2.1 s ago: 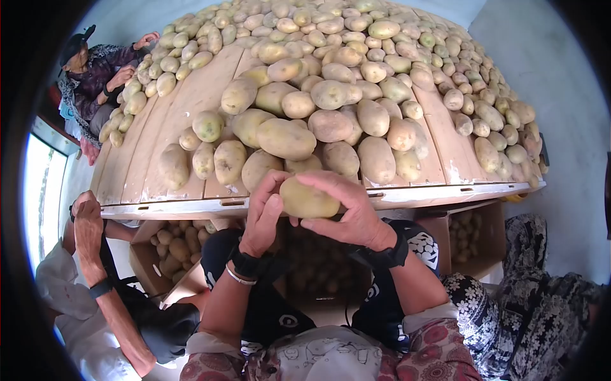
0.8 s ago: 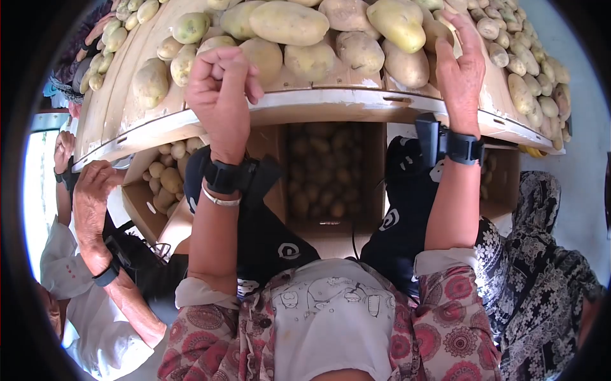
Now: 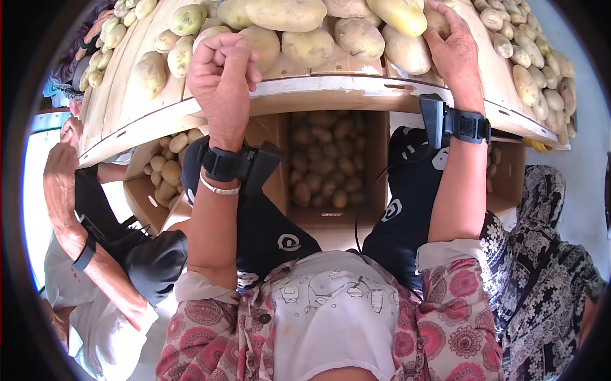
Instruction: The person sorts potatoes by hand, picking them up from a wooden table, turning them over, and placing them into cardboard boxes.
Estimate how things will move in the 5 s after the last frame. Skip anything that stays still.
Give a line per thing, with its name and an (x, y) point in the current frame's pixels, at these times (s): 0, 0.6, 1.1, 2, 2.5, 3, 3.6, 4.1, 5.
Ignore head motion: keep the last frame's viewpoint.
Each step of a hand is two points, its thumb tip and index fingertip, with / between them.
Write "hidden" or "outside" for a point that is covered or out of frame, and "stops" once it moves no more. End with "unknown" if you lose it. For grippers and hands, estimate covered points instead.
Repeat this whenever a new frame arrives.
small tan potato: (436, 21) (463, 38) (459, 35) (283, 166) (300, 170) (283, 155) (290, 148) (320, 175) hidden
left hand: (241, 42)/(241, 39) (241, 40)/(243, 37) (242, 40)/(245, 35) (256, 145)/(289, 133) (304, 181)/(301, 145) (262, 170)/(276, 129) (261, 155)/(292, 126) (315, 186)/(320, 149) (298, 181)/(310, 147)
right hand: (435, 25)/(438, 4) (482, 19)/(452, 4) (483, 18)/(454, 6) (318, 106)/(275, 120) (345, 104)/(318, 118) (301, 142)/(286, 142) (289, 167)/(283, 141) (436, 77)/(391, 77) (455, 44)/(457, 40)

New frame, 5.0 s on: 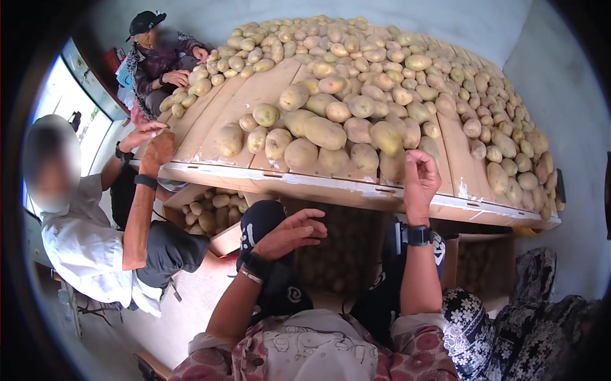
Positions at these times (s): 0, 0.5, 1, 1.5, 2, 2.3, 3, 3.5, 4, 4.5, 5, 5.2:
yellow-green oval potato: (386, 137) (385, 137) (384, 137) (368, 176) (316, 208) (311, 213) (318, 220) (321, 212) (318, 219) (318, 222) hidden hidden
left hand: (311, 229)/(322, 215) (313, 232)/(326, 223) (313, 230)/(323, 222) (311, 227)/(322, 218) (298, 201)/(325, 215) (290, 196)/(321, 208) (309, 224)/(316, 203) (308, 220)/(314, 205) (309, 229)/(309, 208) (306, 231)/(307, 211) (302, 222)/(308, 207) (302, 223)/(311, 207)
right hand: (409, 157)/(411, 153) (395, 143)/(408, 127) (377, 148)/(388, 123) (367, 161)/(358, 146) (323, 189)/(308, 184) (326, 182)/(302, 183) (332, 178)/(307, 185) (328, 190)/(318, 200) (328, 199)/(322, 210) (323, 213)/(320, 211) (344, 209)/(337, 202) (336, 212)/(330, 202)

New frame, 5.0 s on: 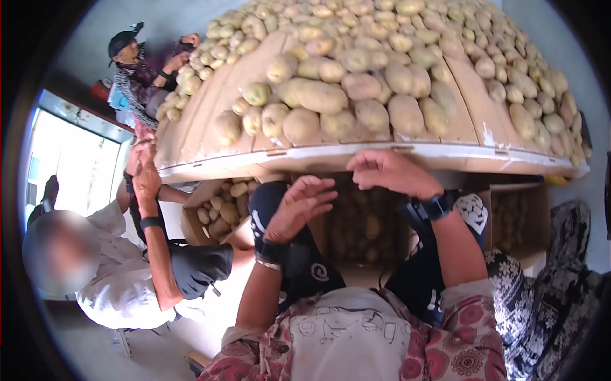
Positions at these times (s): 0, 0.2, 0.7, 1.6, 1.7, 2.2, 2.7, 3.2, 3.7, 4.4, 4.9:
pale greyish-yellow potato: (356, 60) (356, 60) (356, 60) (339, 63) (336, 64) (299, 199) (325, 203) (327, 207) (337, 206) (329, 195) (336, 200)
left hand: (315, 200)/(319, 182) (314, 203)/(322, 182) (320, 204)/(328, 186) (302, 201)/(309, 186) (297, 198)/(303, 184) (286, 190)/(309, 184) (332, 209)/(326, 187) (315, 184)/(331, 184) (328, 193)/(339, 192) (334, 207)/(332, 187) (328, 192)/(341, 197)
right hand: (358, 179)/(350, 171) (350, 183)/(342, 172) (326, 167)/(321, 158) (347, 55)/(353, 36) (349, 66)/(348, 48) (295, 181)/(290, 185) (321, 181)/(315, 197) (322, 190)/(315, 192) (340, 157)/(327, 171) (332, 210)/(319, 184) (330, 185)/(337, 185)

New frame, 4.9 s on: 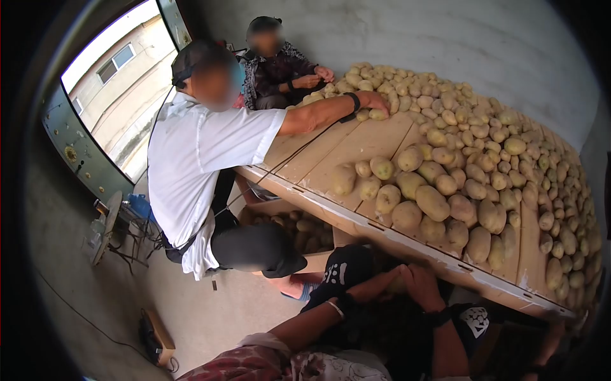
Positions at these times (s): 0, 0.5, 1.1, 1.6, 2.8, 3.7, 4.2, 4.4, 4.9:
left hand: (399, 275)/(402, 282) (405, 277)/(403, 275) (405, 288)/(406, 278) (396, 267)/(404, 277) (392, 261)/(404, 269) (393, 266)/(401, 275) (400, 280)/(404, 278) (398, 282)/(401, 279) (395, 282)/(399, 280)
right hand: (405, 270)/(407, 272) (410, 264)/(409, 274) (404, 267)/(409, 272) (400, 269)/(398, 271) (408, 270)/(410, 270) (400, 278)/(403, 274) (418, 259)/(418, 254) (432, 223)/(437, 210) (421, 211)/(427, 183)

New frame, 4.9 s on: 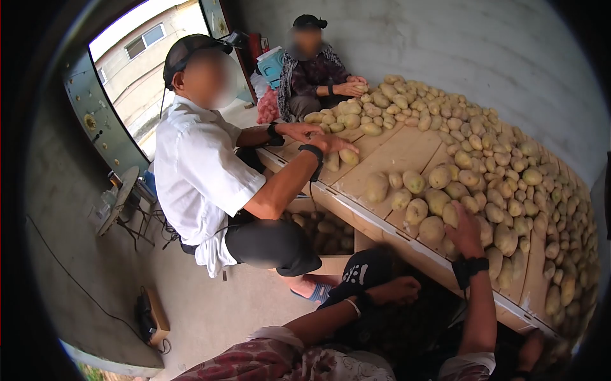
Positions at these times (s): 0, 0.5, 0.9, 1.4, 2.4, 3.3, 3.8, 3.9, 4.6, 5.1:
large oblong potato: (452, 215) (452, 274) (428, 281) (422, 283) (419, 280) (420, 285) (419, 285) (419, 285) (407, 289) (405, 291)
left hand: (415, 291)/(418, 290) (420, 287)/(422, 289) (427, 292)/(434, 279) (424, 296)/(424, 290) (421, 280)/(425, 282) (422, 285)/(425, 282) (422, 286)/(423, 286) (423, 286)/(423, 285) (414, 289)/(410, 288) (408, 283)/(409, 289)
right hand: (448, 227)/(456, 201) (456, 267)/(455, 254) (431, 269)/(433, 265) (434, 272)/(430, 271) (440, 271)/(432, 267) (436, 276)/(428, 269) (436, 274)/(426, 271) (435, 275)/(425, 271) (488, 274)/(480, 273) (529, 288)/(526, 282)

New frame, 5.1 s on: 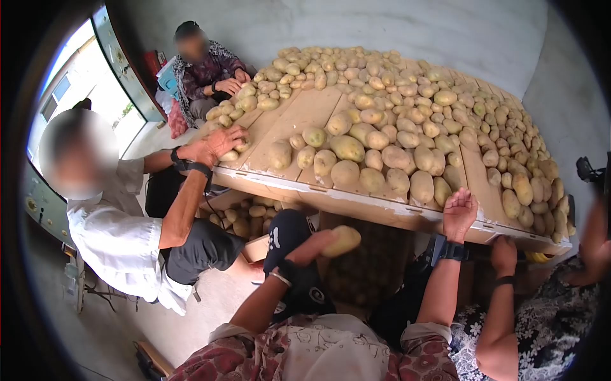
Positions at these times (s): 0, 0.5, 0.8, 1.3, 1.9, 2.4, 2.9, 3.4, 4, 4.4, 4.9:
large oblong potato: (340, 241) (349, 264) hidden hidden hidden hidden hidden hidden hidden hidden hidden
left hand: (335, 231)/(342, 238) (349, 258)/(347, 256) (350, 254)/(350, 247) (347, 257)/(349, 251) (348, 257)/(351, 253) (346, 260)/(348, 251) (347, 260)/(355, 254) (305, 196)/(307, 189) (299, 191)/(301, 184) (308, 187)/(315, 176) (310, 183)/(315, 178)
right hand: (473, 198)/(468, 193) (466, 192)/(462, 186) (464, 191)/(460, 186) (466, 194)/(461, 189) (462, 193)/(456, 188) (454, 184)/(447, 179) (454, 187)/(447, 183) (456, 185)/(449, 194) (458, 187)/(449, 190) (457, 187)/(447, 188) (454, 186)/(443, 188)

